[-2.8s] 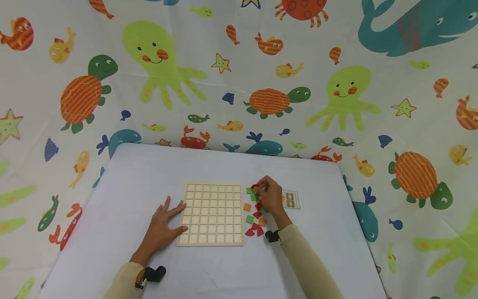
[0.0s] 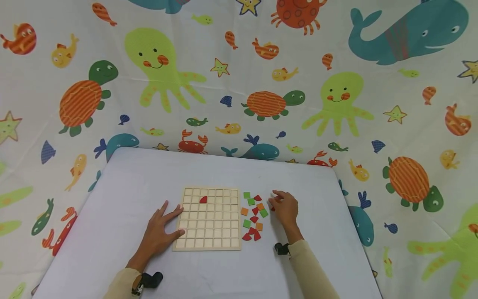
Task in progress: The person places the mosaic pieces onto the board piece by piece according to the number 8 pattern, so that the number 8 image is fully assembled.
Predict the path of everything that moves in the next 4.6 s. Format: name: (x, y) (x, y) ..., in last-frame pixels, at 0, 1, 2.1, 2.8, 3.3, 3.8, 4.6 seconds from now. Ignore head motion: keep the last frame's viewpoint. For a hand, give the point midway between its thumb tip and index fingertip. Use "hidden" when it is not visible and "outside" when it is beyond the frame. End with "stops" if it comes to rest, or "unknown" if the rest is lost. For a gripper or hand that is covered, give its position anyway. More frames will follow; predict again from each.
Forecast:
orange square mosaic piece: hidden (265, 197) (211, 199) stops
red quarter-circle mosaic piece: (258, 198) (258, 198) (258, 198) (258, 198) (256, 197) (257, 198) (246, 191)
right hand: (267, 195) (260, 196) (207, 199) (217, 202) (245, 198) (254, 198) (243, 192)

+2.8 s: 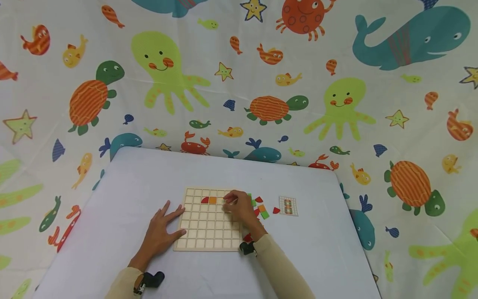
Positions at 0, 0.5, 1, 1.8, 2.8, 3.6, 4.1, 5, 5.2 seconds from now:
red quarter-circle mosaic piece: (258, 199) (258, 198) (259, 199) (248, 192) (223, 199) stops
right hand: (219, 203) (246, 199) (256, 200) (245, 193) (216, 198) (214, 201) (222, 200) (245, 197) (245, 197)

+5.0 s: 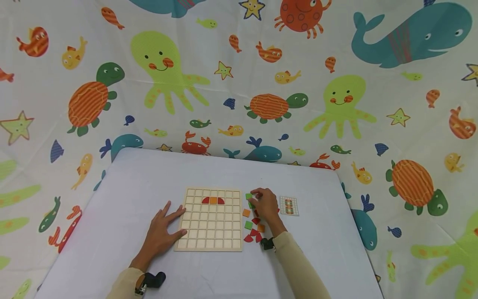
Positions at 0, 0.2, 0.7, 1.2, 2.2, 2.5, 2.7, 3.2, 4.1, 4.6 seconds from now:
green square mosaic piece: (249, 196) (249, 197) (241, 195) (222, 199) (204, 208) stops
right hand: (246, 197) (245, 197) (239, 194) (220, 200) (202, 207) (202, 209) (201, 210) (214, 207) (246, 206) (245, 206)

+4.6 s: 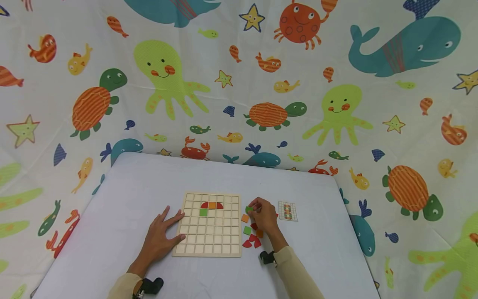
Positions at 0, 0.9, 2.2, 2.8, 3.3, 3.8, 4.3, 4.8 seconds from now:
green square mosaic piece: (249, 209) (222, 211) stops
red quarter-circle mosaic piece: (256, 217) (256, 217) (256, 217) (256, 217) (256, 216) (240, 213) (212, 217) (205, 220)
right hand: (244, 210) (217, 211) (227, 213) (248, 217) (252, 215) (235, 213) (209, 218) (200, 220)

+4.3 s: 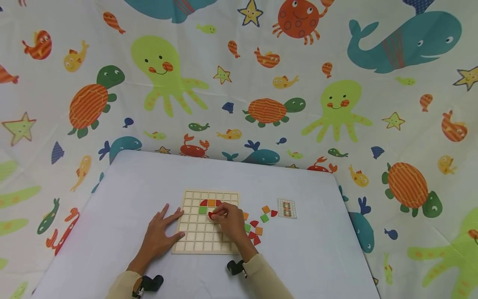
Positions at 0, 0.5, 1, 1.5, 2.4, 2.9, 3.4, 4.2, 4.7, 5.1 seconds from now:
red quarter-circle mosaic piece: (211, 215) (204, 217) stops
orange square mosaic piece: (246, 216) (246, 216) (246, 216) (246, 216) (246, 216) (246, 216) (245, 216) (235, 211) (218, 216) (211, 218)
right hand: (208, 216) (199, 217) (197, 218) (200, 220) (232, 213) (242, 215) (242, 216) (233, 211) (215, 216) (209, 217)

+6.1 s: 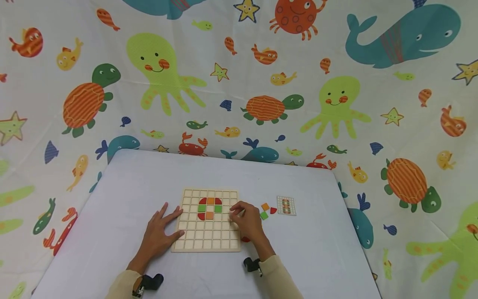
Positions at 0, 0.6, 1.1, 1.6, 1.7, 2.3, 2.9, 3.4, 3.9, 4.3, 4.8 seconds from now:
red quarter-circle mosaic piece: hidden (254, 220) (254, 219) (253, 218) (251, 218) (234, 217) (220, 216) stops
right hand: (226, 214) (247, 220) (248, 222) (247, 218) (245, 217) (228, 216) (215, 214) (214, 215) (215, 217) (218, 215) (238, 212)

